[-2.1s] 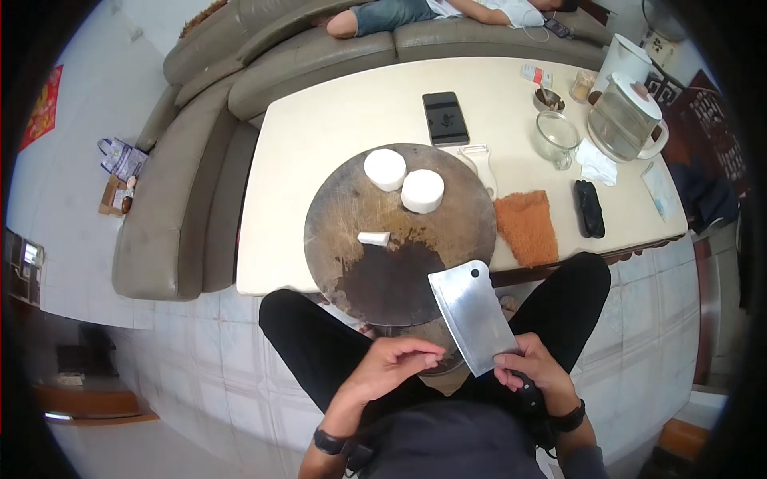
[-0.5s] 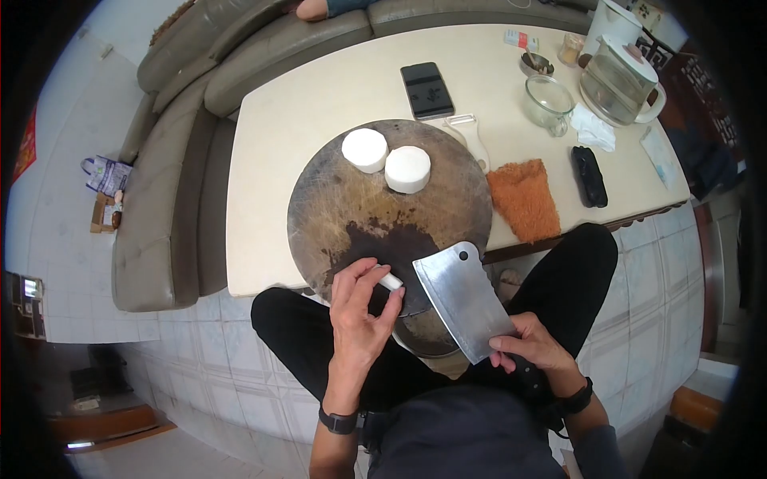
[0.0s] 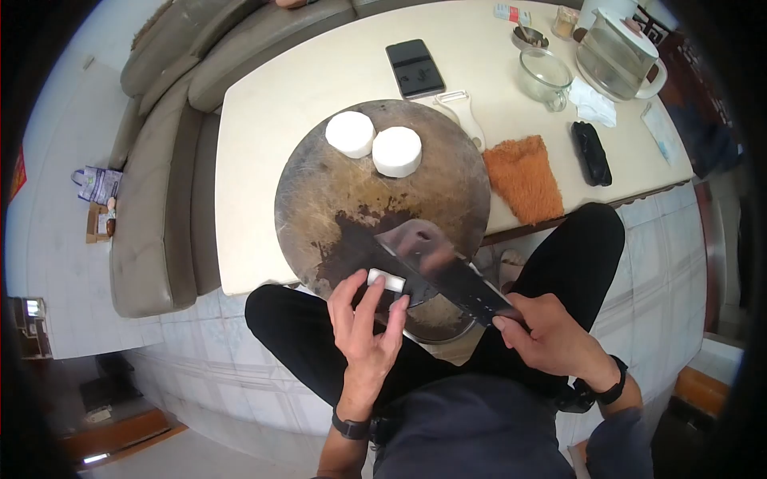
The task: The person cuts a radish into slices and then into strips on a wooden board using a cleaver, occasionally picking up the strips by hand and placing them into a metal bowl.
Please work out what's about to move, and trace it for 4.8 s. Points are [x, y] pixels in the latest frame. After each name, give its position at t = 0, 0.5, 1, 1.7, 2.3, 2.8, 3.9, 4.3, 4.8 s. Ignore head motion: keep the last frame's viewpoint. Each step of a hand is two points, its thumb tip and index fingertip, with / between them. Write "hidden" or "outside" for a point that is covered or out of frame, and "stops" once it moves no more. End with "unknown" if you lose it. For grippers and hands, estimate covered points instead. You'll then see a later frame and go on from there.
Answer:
steel cleaver with black handle: [447, 273] [397, 285] [395, 293] [362, 269] [376, 264] [376, 280] [350, 271] [377, 263] [374, 284]
left hand: [396, 295]/[382, 280] [393, 297]/[391, 291] [396, 312]/[386, 300] [392, 302]/[389, 293] [396, 292]/[394, 286] [392, 299]/[390, 293] [392, 298]/[389, 291] [395, 292]/[393, 287] [391, 299]/[387, 295]
right hand: [497, 324]/[500, 320] [481, 338]/[469, 307] [475, 328]/[476, 309] [440, 314]/[441, 294] [451, 305]/[455, 293] [462, 323]/[463, 307] [423, 314]/[422, 296] [457, 307]/[459, 294] [464, 325]/[462, 311]

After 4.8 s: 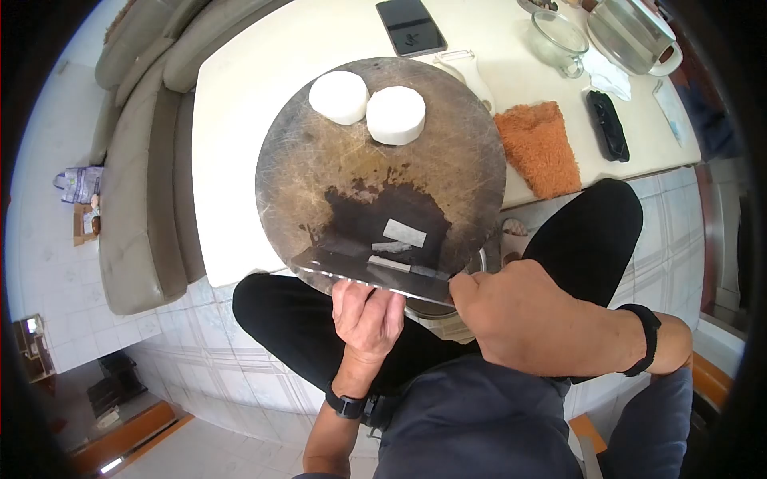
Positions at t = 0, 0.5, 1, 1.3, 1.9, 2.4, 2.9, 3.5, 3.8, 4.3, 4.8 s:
steel cleaver with black handle: [376, 275] [352, 261] [375, 251] [368, 275] [356, 271] [347, 258] [367, 277] [362, 280] [351, 274] [361, 266] [370, 286]
right hand: [482, 320]/[481, 306] [444, 308]/[444, 291] [460, 300]/[462, 283] [472, 322]/[474, 308] [456, 320]/[455, 302] [429, 299]/[428, 285] [466, 320]/[470, 308] [468, 325]/[463, 310] [446, 321]/[445, 306] [458, 314]/[463, 298] [473, 327]/[466, 312]

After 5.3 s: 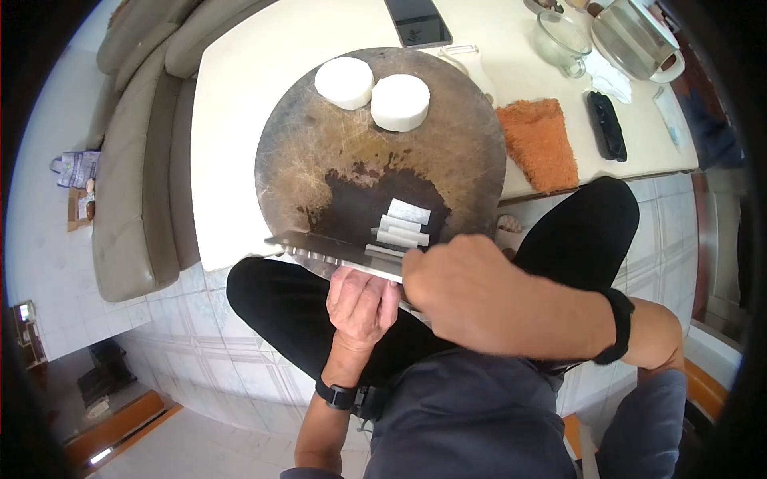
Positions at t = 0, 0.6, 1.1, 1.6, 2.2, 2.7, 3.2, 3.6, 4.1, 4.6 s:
steel cleaver with black handle: [342, 255] [375, 260] [369, 268] [393, 195] [457, 156] [440, 199] [435, 277] [449, 254] [455, 234] [452, 229]
small white radish piece: [385, 251] [385, 256] [384, 255] [375, 249] [370, 232] [346, 222] [339, 216] [339, 216] [343, 220] [348, 218]
thin white radish slices: [404, 224] [404, 224] [404, 224] [385, 235] [400, 226] stops
left hand: [386, 275]/[384, 269] [388, 274]/[386, 271] [386, 277]/[383, 274] [377, 268]/[373, 258] [371, 239]/[364, 215] [339, 224]/[336, 214] [322, 212]/[318, 204] [321, 205]/[318, 200] [319, 200]/[315, 197] [334, 200]/[324, 196]
right hand: [433, 297]/[435, 284] [468, 305]/[471, 290] [471, 308]/[465, 294] [458, 257]/[476, 272] [494, 220]/[498, 239] [490, 264]/[501, 284] [491, 331]/[506, 342] [500, 313]/[507, 312] [502, 298]/[509, 286] [506, 292]/[514, 283]

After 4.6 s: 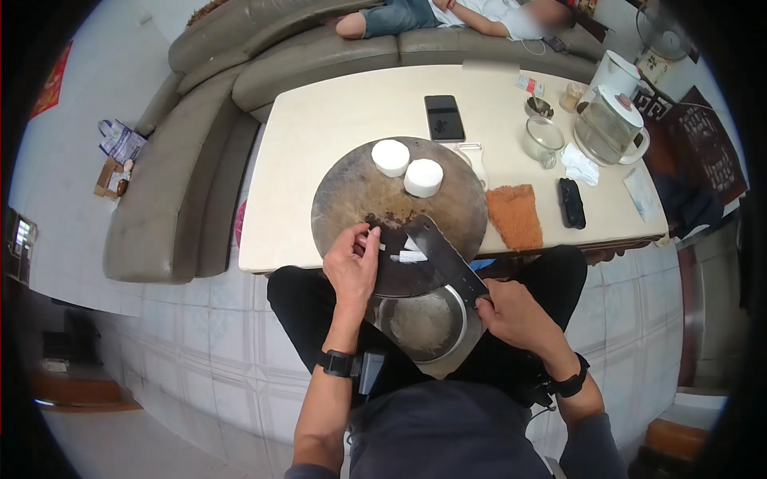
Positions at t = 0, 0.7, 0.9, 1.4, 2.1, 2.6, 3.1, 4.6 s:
steel cleaver with black handle: [446, 259] [439, 253] [441, 254] [433, 264] [449, 264] [439, 268] [428, 284] [427, 303]
small white radish piece: [378, 245] [379, 254] [376, 260] [381, 264] [409, 256] [405, 264] [404, 266] hidden
thin white radish slices: [411, 251] [411, 251] [411, 251] [424, 244] stops
left hand: [371, 230]/[364, 227] [369, 245]/[367, 234] [370, 253]/[366, 241] [376, 270]/[375, 252] [405, 265]/[405, 251] [402, 281]/[405, 268] [401, 281]/[402, 269] [375, 306]/[389, 302]
right hand: [479, 303]/[486, 301] [470, 296]/[479, 293] [473, 298]/[482, 298] [469, 302]/[479, 301] [480, 302]/[488, 301] [476, 309]/[485, 307] [469, 336]/[473, 326] [486, 334]/[489, 328]

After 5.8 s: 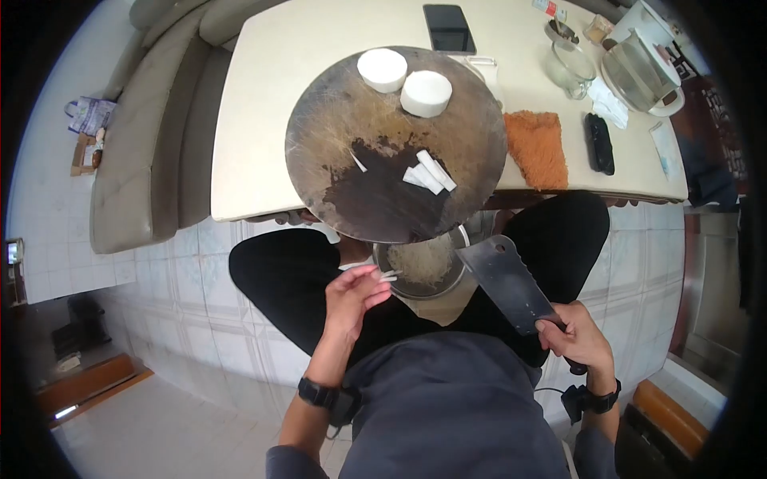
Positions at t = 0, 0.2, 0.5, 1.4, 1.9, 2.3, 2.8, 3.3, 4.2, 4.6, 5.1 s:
steel cleaver with black handle: [509, 285] [521, 282] [525, 285] [528, 291] [530, 290] [530, 290] [529, 288] stops
left hand: [372, 271]/[375, 266] [382, 265]/[384, 263] [395, 280]/[392, 279] [408, 251]/[406, 255] [414, 257]/[417, 260] [426, 260]/[424, 259] [410, 260]/[410, 258] [411, 259]/[410, 258] [414, 268]/[408, 268] [402, 261]/[399, 265] [408, 243]/[408, 245]
right hand: [539, 325]/[545, 336] [542, 321]/[548, 332] [544, 321]/[545, 330] [535, 310]/[532, 320] [535, 303]/[534, 314] [534, 302]/[537, 314] [532, 300]/[536, 314] [533, 299]/[537, 314] [533, 298]/[536, 314] stops

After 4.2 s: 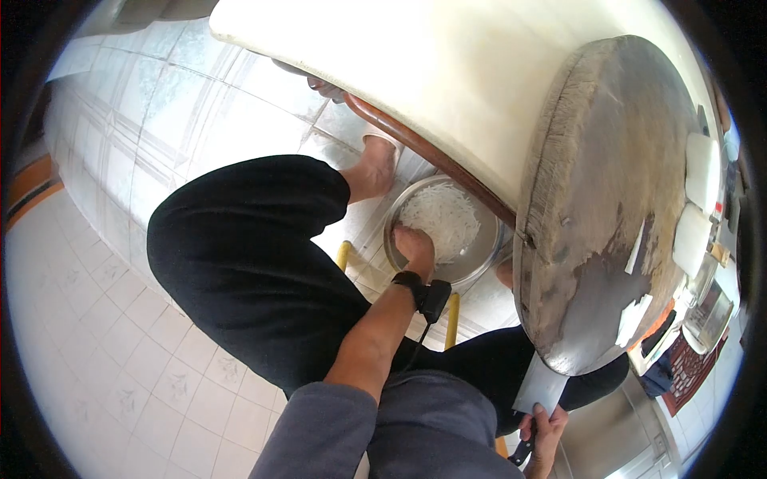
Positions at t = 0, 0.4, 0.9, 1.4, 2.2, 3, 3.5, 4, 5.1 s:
left hand: [415, 230]/[407, 224] [413, 221]/[404, 220] [437, 211]/[432, 210] [439, 207]/[437, 208] [422, 233]/[405, 228] [424, 224]/[419, 229] [441, 220]/[426, 211] [424, 225]/[419, 223] [428, 236]/[427, 230]

